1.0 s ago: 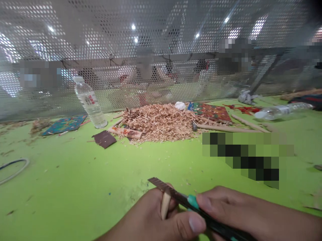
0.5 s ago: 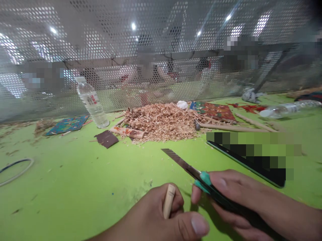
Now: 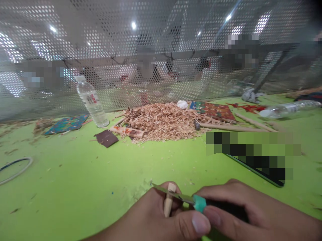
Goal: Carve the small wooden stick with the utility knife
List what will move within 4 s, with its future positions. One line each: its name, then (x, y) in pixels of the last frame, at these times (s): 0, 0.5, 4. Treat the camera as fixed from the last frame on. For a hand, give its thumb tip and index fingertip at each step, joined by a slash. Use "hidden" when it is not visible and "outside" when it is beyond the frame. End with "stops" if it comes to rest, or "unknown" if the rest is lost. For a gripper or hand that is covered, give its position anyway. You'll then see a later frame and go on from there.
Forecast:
black and teal utility knife: (206, 206) (206, 212) hidden
right hand: (191, 209)/(194, 234) (192, 171)/(199, 219) unknown

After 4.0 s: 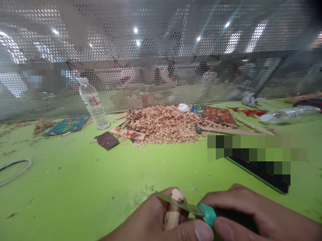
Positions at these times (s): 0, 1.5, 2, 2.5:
left hand: outside/(192, 228) (218, 218)/(196, 226) (218, 236)/(191, 224) (220, 227)/(200, 240)

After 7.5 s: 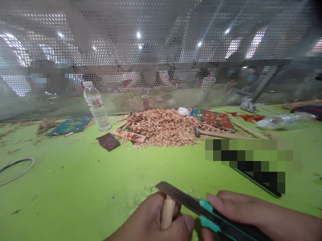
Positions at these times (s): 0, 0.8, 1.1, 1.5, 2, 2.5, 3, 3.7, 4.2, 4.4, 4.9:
black and teal utility knife: hidden (210, 189) (209, 191) (208, 191) (207, 173) (199, 173) (195, 166) outside outside outside outside
small notched wooden stick: (167, 216) (166, 205) (167, 203) (166, 219) (168, 219) (163, 224) outside hidden outside outside hidden
left hand: (199, 215)/(187, 223) (186, 194)/(177, 192) (184, 194)/(181, 198) (166, 172)/(186, 202) (172, 177)/(188, 206) (166, 183)/(189, 204) (176, 195)/(184, 196) outside outside/(142, 237) outside unknown

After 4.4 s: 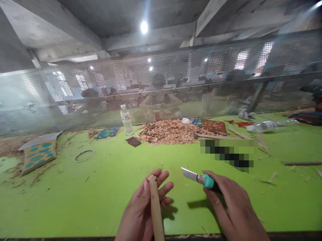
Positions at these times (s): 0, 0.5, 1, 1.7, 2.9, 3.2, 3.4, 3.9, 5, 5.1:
black and teal utility knife: (211, 183) (208, 184) (204, 181) (207, 180) (210, 191) (211, 191) (209, 192) (205, 200) (201, 209) (201, 208)
small notched wooden stick: (156, 213) (166, 216) (176, 220) outside (171, 210) (172, 205) (174, 199) (171, 214) (172, 216) (172, 217)
right hand: (206, 189)/(202, 176) (205, 188)/(199, 175) (204, 185)/(198, 173) (202, 187)/(200, 174) (205, 196)/(199, 178) (207, 197)/(201, 179) (205, 196)/(199, 179) (200, 205)/(193, 184) (200, 214)/(189, 191) (200, 213)/(190, 190)

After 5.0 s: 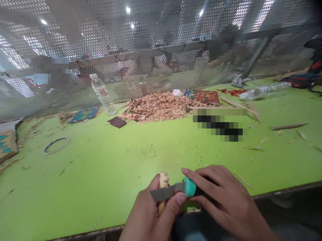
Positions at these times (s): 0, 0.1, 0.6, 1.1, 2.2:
small notched wooden stick: (162, 201) (162, 201) (162, 192) (162, 204) (162, 207)
left hand: (183, 191)/(180, 201) (181, 189)/(181, 201) (188, 199)/(172, 202) (185, 194)/(174, 200) (189, 202)/(175, 207)
right hand: (192, 192)/(180, 172) (192, 191)/(181, 170) (191, 200)/(179, 176) (194, 193)/(180, 173) (193, 198)/(180, 175)

